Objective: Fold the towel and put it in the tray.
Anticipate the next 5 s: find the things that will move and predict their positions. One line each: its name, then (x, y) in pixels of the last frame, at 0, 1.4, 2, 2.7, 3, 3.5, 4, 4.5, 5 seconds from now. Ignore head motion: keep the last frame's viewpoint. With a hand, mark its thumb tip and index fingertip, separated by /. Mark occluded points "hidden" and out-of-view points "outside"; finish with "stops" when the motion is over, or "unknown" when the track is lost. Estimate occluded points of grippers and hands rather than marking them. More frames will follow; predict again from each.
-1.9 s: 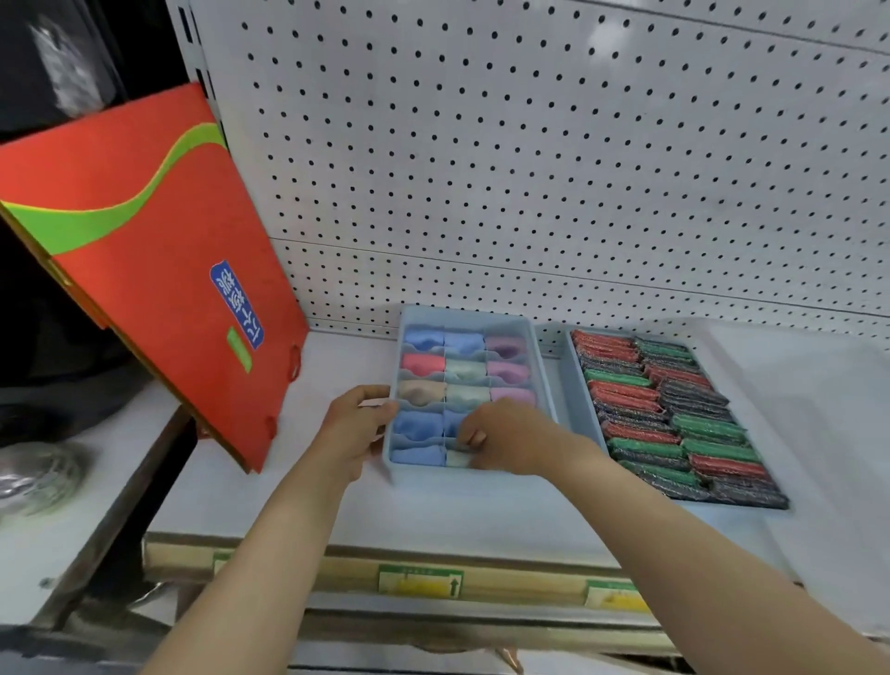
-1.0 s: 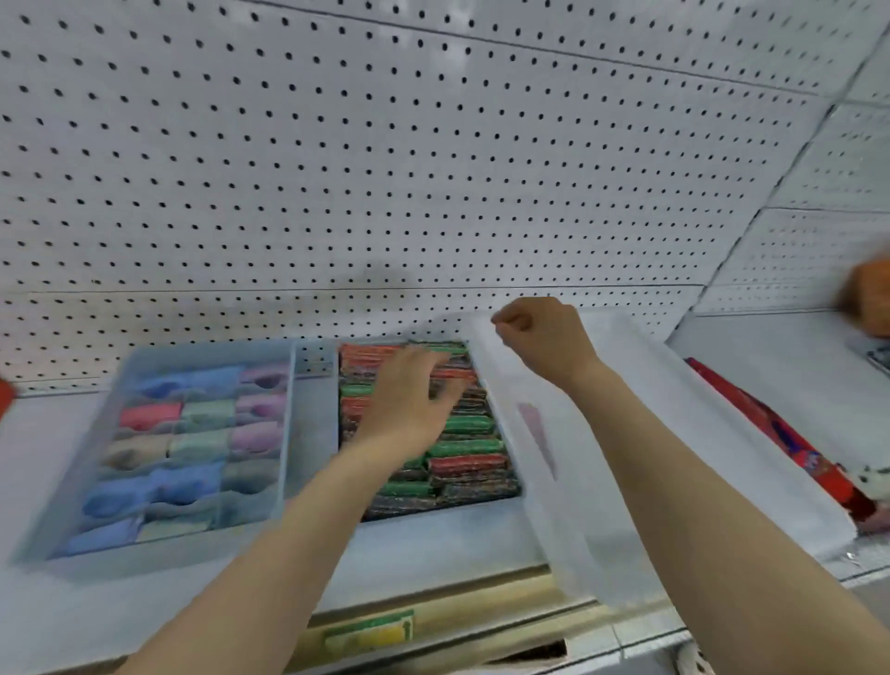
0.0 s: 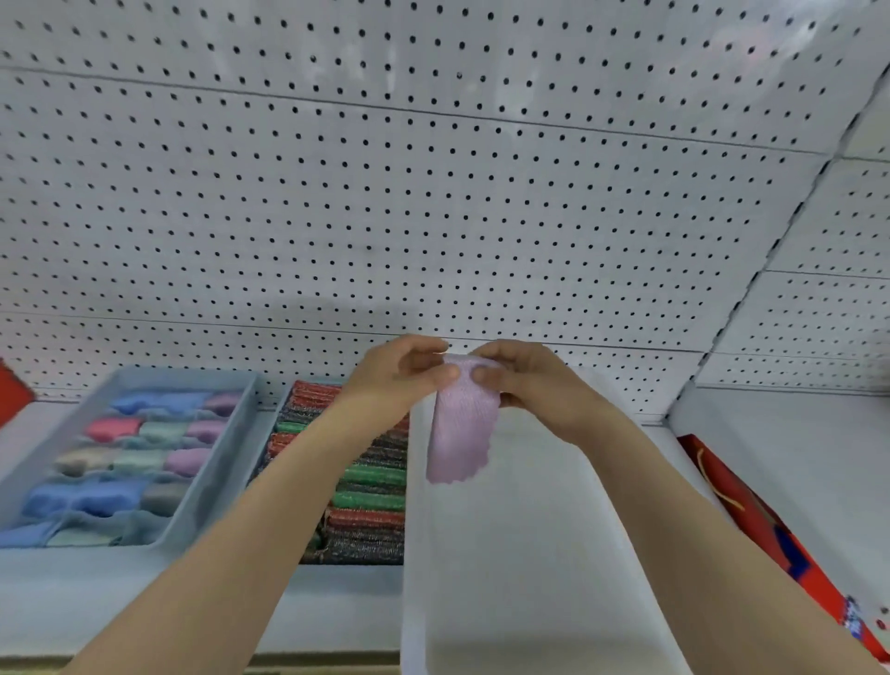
lilac towel: (463, 420) (381, 347) (410, 338) (385, 352) (328, 348) (114, 353) (93, 468) (134, 525) (139, 529)
left hand: (455, 370)/(450, 348) (365, 300)/(370, 307) (400, 333)/(396, 300) (378, 324)/(370, 320) (323, 324)/(319, 309) (117, 342)/(119, 329) (17, 441)/(22, 419) (18, 481)/(17, 468) (14, 480)/(20, 467)
right hand: (475, 376)/(468, 371) (390, 375)/(392, 357) (413, 323)/(412, 329) (398, 331)/(404, 325) (341, 333)/(343, 326) (148, 336)/(142, 332) (90, 486)/(120, 482) (146, 516)/(143, 521) (135, 525)/(153, 527)

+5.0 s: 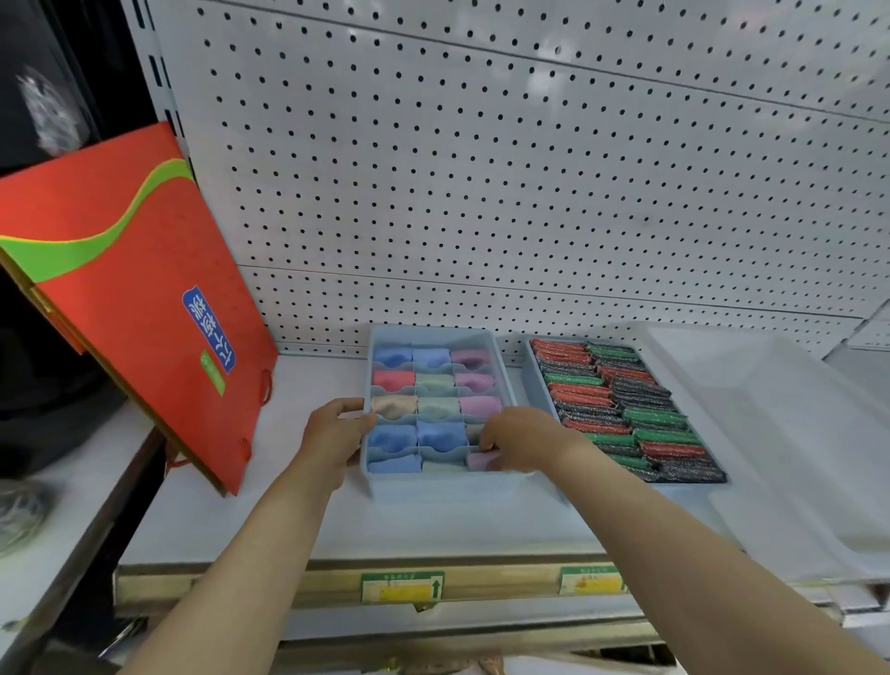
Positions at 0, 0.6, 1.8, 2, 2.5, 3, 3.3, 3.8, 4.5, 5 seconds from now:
left hand: (376, 420)/(376, 409) (376, 418)/(374, 408) (389, 355)/(396, 352) (387, 349)/(401, 350) (393, 346)/(404, 346) (423, 355)/(431, 351) (430, 350)/(434, 348) (402, 370)/(398, 367) (411, 354)/(420, 345) (430, 377)/(441, 369)
right hand: (492, 456)/(502, 458) (500, 455)/(505, 463) (434, 353)/(426, 351) (433, 354)/(428, 353) (432, 352)/(422, 350) (469, 350)/(457, 351) (464, 351)/(460, 352) (429, 375)/(423, 366) (469, 355)/(460, 353) (477, 369)/(462, 367)

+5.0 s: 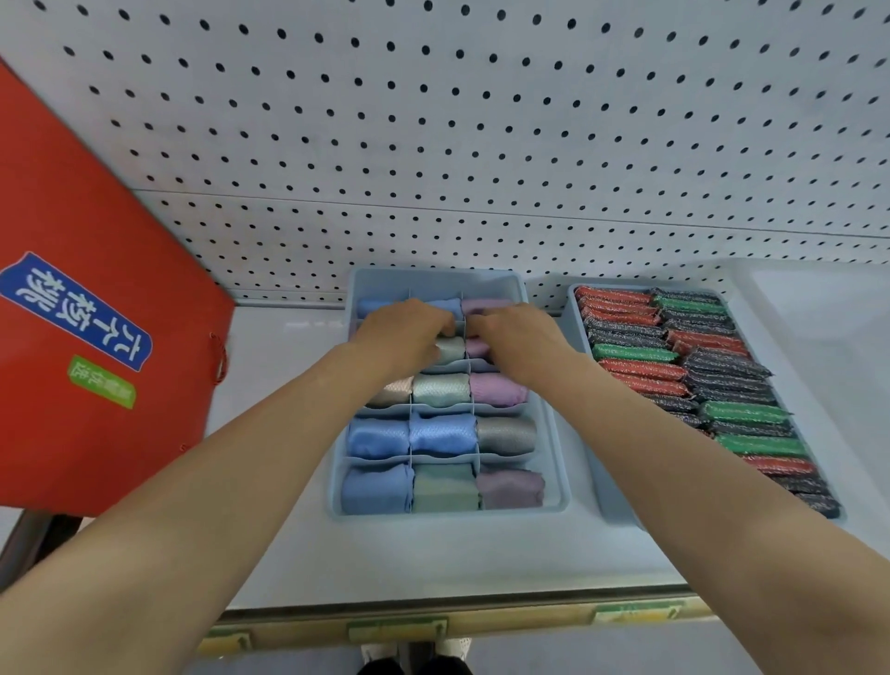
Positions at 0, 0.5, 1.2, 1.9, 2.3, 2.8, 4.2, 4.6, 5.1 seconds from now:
lilac towel: (510, 487) (510, 487) (510, 487) (510, 487) (510, 487) (510, 487) (510, 487) (510, 487) (480, 489)
left hand: (435, 345)/(450, 331) (400, 379)/(406, 367) (407, 382)/(399, 371) (386, 433)/(390, 419) (387, 434)/(402, 417) (393, 432)/(393, 419) (391, 485)/(387, 484) (398, 483)/(398, 481) (435, 472)/(442, 445)
right hand: (499, 332)/(478, 326) (433, 373)/(419, 362) (427, 388)/(410, 378) (496, 372)/(476, 360) (427, 432)/(413, 422) (432, 427)/(425, 415) (425, 481)/(417, 477) (452, 458)/(442, 450) (471, 483)/(493, 477)

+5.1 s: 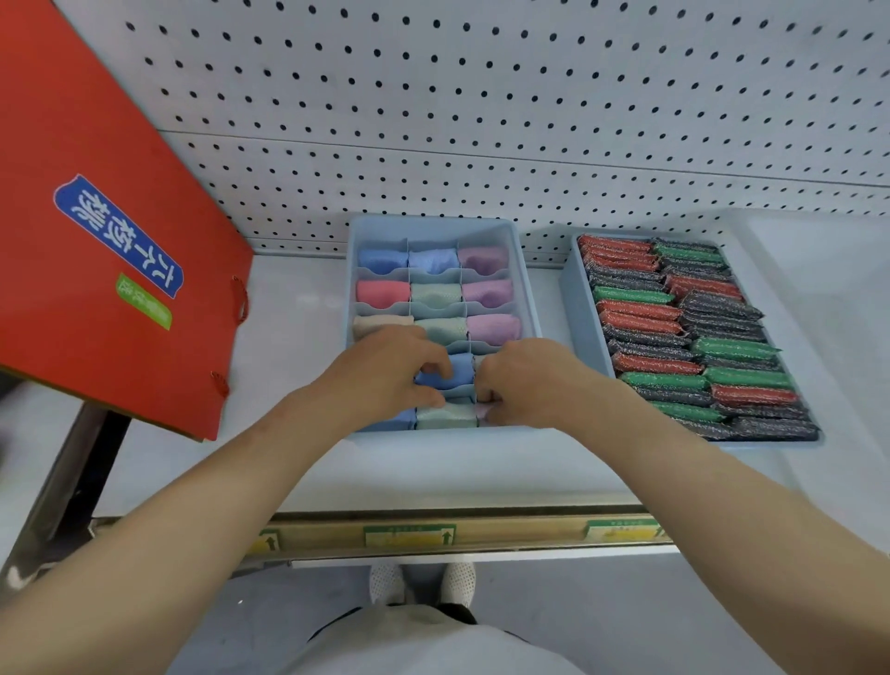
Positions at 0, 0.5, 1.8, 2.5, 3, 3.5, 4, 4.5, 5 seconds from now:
blue tray of scouring pads: (686, 335) (686, 335) (694, 346) (682, 353) (672, 348) (664, 346) (678, 345) stops
left hand: (444, 396)/(451, 374) (448, 392)/(453, 372) (634, 340)/(629, 306) (655, 322)/(626, 282) (634, 289)/(608, 248) (622, 273)/(602, 237) (642, 320)/(620, 274) (713, 425)/(677, 366) (671, 408)/(659, 354)
right hand: (477, 408)/(497, 401) (472, 406)/(481, 407) (697, 312)/(693, 289) (682, 316)/(659, 281) (644, 287)/(637, 249) (638, 275)/(633, 241) (655, 316)/(653, 273) (717, 387)/(707, 361) (698, 415)/(691, 361)

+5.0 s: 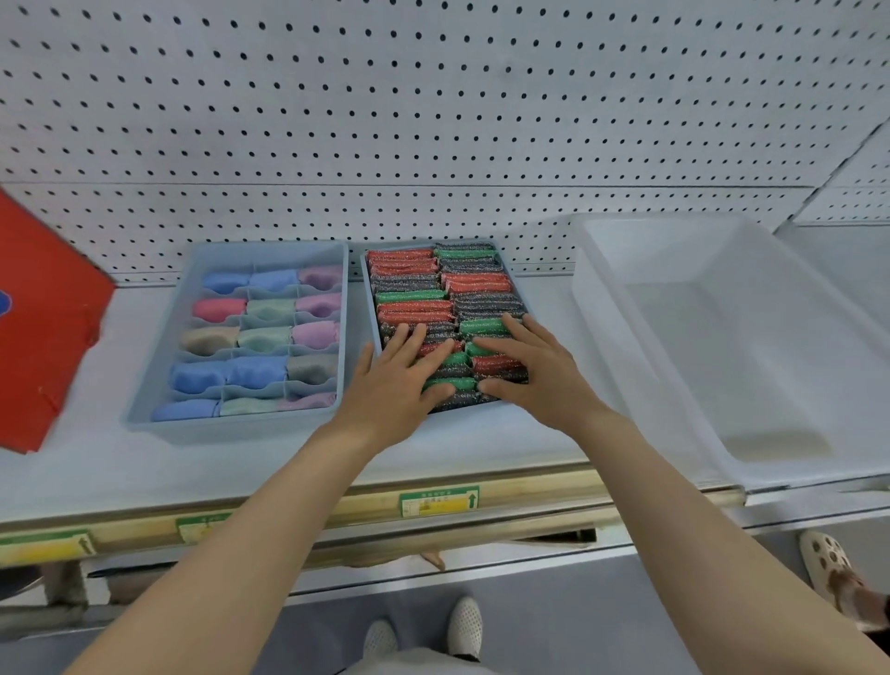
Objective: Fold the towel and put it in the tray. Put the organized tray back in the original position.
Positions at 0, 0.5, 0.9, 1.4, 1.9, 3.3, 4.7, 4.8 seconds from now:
blue divided towel tray: (259, 341) (259, 341) (259, 341) (266, 340) (244, 341) (314, 482) stops
blue tray of scouring pads: (453, 324) (453, 324) (453, 324) (450, 326) (419, 323) (411, 327) stops
white plastic tub: (730, 345) (730, 345) (730, 345) (730, 345) (730, 345) (730, 345) (665, 452) (632, 512)
left hand: (452, 380)/(450, 336) (452, 349)/(438, 309) (443, 333)/(426, 297) (165, 355)/(150, 351) (146, 364)/(146, 352) (631, 272)/(586, 261) outside outside
right hand: (479, 384)/(476, 339) (475, 339)/(473, 304) (481, 320)/(481, 297) (527, 332)/(526, 325) (493, 340)/(491, 332) (791, 263)/(791, 248) (889, 393)/(889, 353) (854, 432)/(862, 385)

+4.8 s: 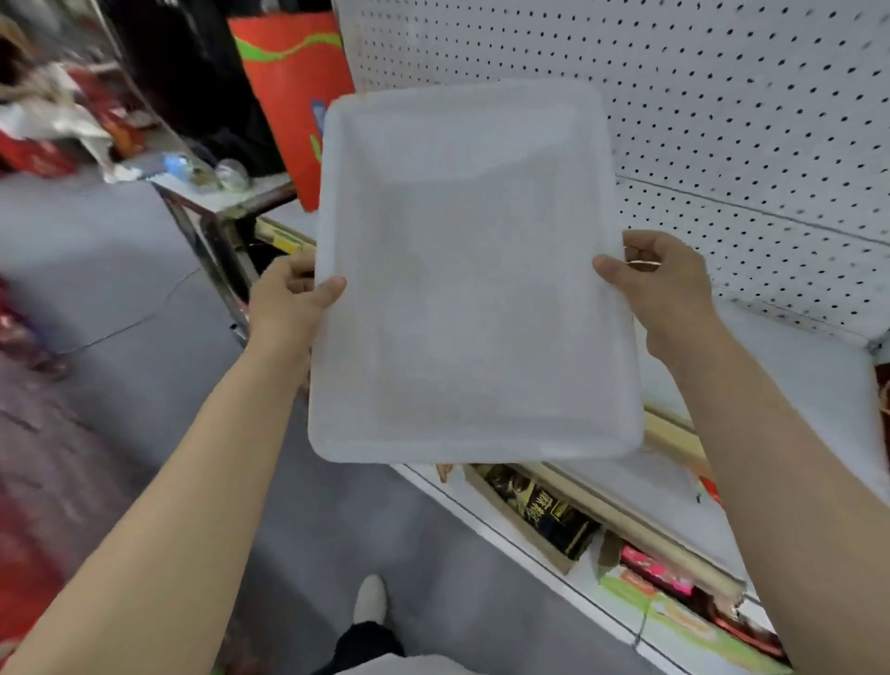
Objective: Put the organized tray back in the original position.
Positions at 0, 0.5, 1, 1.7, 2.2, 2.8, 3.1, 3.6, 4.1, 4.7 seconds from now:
white plastic tub: (473, 276) (250, 336) (170, 361) (87, 302) (16, 252) outside outside outside outside outside
left hand: (344, 274)/(327, 263) (88, 381)/(68, 376) (30, 387)/(5, 377) outside outside outside outside outside outside outside
right hand: (596, 256)/(619, 234) (308, 282)/(313, 266) (200, 297)/(203, 287) (109, 237)/(109, 232) (30, 194)/(32, 189) outside outside outside outside outside

